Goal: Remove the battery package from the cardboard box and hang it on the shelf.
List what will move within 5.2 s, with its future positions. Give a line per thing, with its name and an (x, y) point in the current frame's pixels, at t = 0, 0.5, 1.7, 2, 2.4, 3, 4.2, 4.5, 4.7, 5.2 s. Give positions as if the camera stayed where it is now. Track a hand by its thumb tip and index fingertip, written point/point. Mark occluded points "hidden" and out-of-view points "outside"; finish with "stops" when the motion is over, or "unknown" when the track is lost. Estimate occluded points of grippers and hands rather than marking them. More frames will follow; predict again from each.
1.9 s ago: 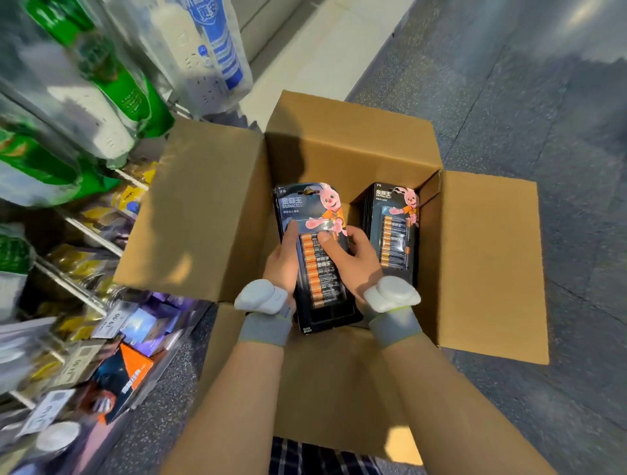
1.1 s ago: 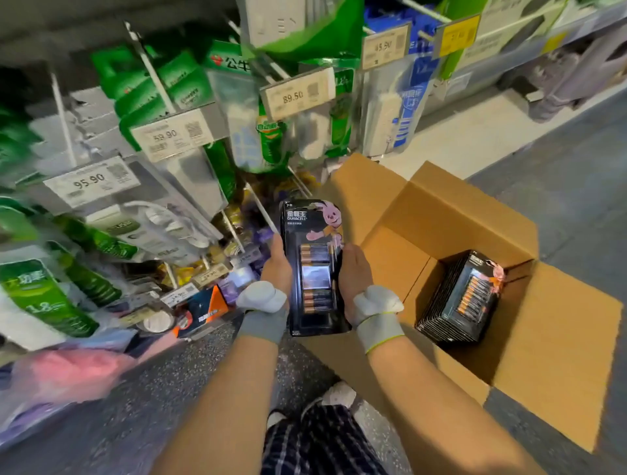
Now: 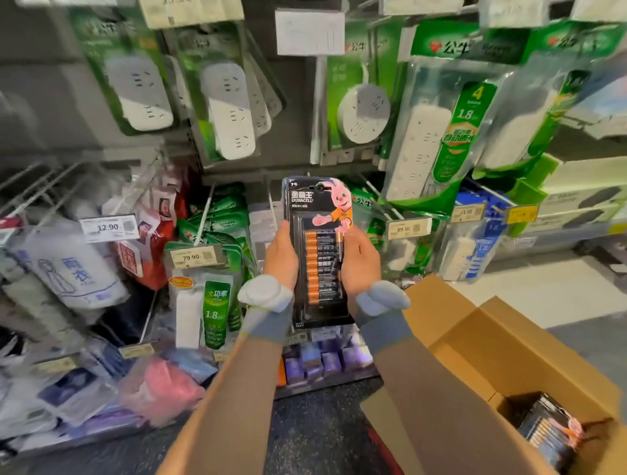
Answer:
black Duracell battery pack: (319, 253) (324, 132) outside outside outside outside outside outside outside outside
left hand: (286, 222)/(297, 230) (275, 75)/(304, 104) outside outside outside outside outside outside outside outside
right hand: (343, 233)/(329, 241) (366, 97)/(341, 102) outside outside outside outside outside outside outside outside

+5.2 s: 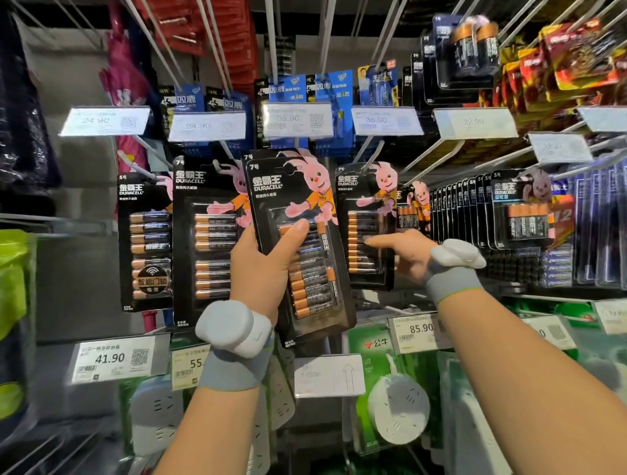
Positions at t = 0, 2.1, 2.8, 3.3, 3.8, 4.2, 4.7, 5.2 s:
black Duracell battery pack: (366, 226) hidden (357, 241) (369, 239) (387, 236) (413, 231) hidden hidden
black Duracell battery pack: (299, 250) (301, 248) (304, 255) (311, 260) (336, 259) (366, 257) (371, 268) (399, 238)
black Duracell battery pack: (295, 242) (299, 239) (301, 245) (308, 251) (333, 250) (356, 252) (331, 249) (311, 254)
black Duracell eight-battery pack: (213, 245) (124, 378) hidden hidden hidden hidden hidden hidden
left hand: (303, 223)/(295, 217) (311, 229)/(303, 218) (310, 236)/(303, 226) (317, 242)/(310, 231) (340, 238)/(333, 232) (366, 227)/(359, 224) (372, 234)/(361, 232) (302, 220)/(312, 226)

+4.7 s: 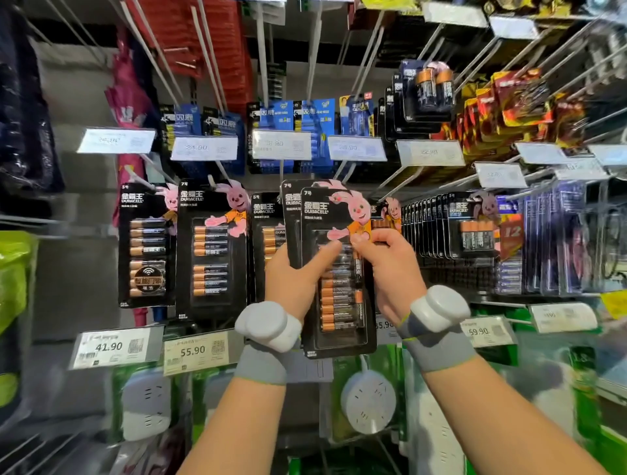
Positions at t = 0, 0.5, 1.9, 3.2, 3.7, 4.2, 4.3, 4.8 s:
black Duracell battery pack: (337, 271) (362, 246) (349, 235) (335, 245) (332, 247) (330, 249) (329, 250) hidden
black Duracell battery pack: (304, 255) (288, 259) (285, 254) (285, 244) (278, 249) (277, 250) (278, 251) (294, 244)
left hand: (338, 242)/(329, 241) (280, 230)/(289, 235) (274, 229)/(285, 236) (276, 221)/(286, 226) (267, 228)/(277, 231) (266, 229)/(276, 231) (269, 229)/(278, 232) (284, 221)/(294, 227)
right hand: (350, 237)/(357, 238) (363, 207)/(373, 215) (345, 247)/(351, 249) (335, 247)/(351, 235) unknown

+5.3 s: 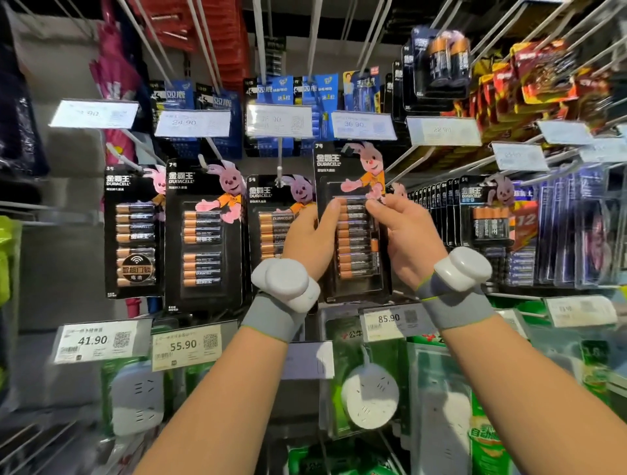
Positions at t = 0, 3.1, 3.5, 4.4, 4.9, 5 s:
black Duracell battery pack: (353, 221) hidden (327, 246) stops
left hand: (335, 198)/(345, 209) (342, 237)/(349, 212) (335, 230)/(344, 221) (256, 274)/(263, 261) (161, 434)/(166, 420) outside

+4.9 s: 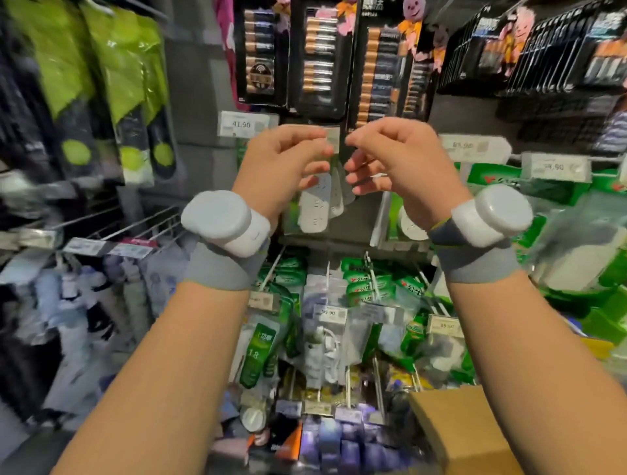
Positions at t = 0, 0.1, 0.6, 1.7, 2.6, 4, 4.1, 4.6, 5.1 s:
black Duracell eight-battery pack: hidden hidden outside outside outside outside outside outside (67, 407)
left hand: (331, 138)/(337, 129) (304, 157)/(311, 149) (120, 289)/(122, 286) outside outside outside outside outside (74, 386)/(70, 381)
right hand: (354, 131)/(351, 142) (329, 146)/(328, 159) (160, 263)/(159, 275) (137, 474)/outside outside outside outside outside (78, 372)/(90, 380)

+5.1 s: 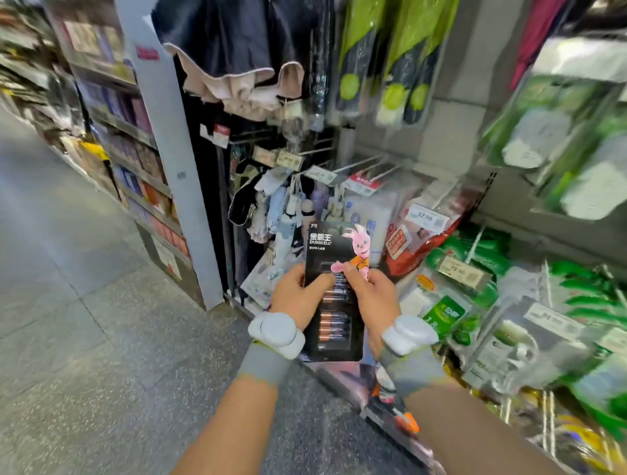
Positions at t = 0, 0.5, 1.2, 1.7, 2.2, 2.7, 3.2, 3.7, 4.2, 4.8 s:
black Duracell eight-battery pack: (336, 292) (517, 183) outside outside outside outside outside outside outside outside
left hand: (337, 277)/(332, 272) (476, 174)/(476, 166) outside outside outside outside outside outside outside outside
right hand: (337, 268)/(336, 278) (470, 166)/(464, 172) outside outside outside outside outside outside outside outside

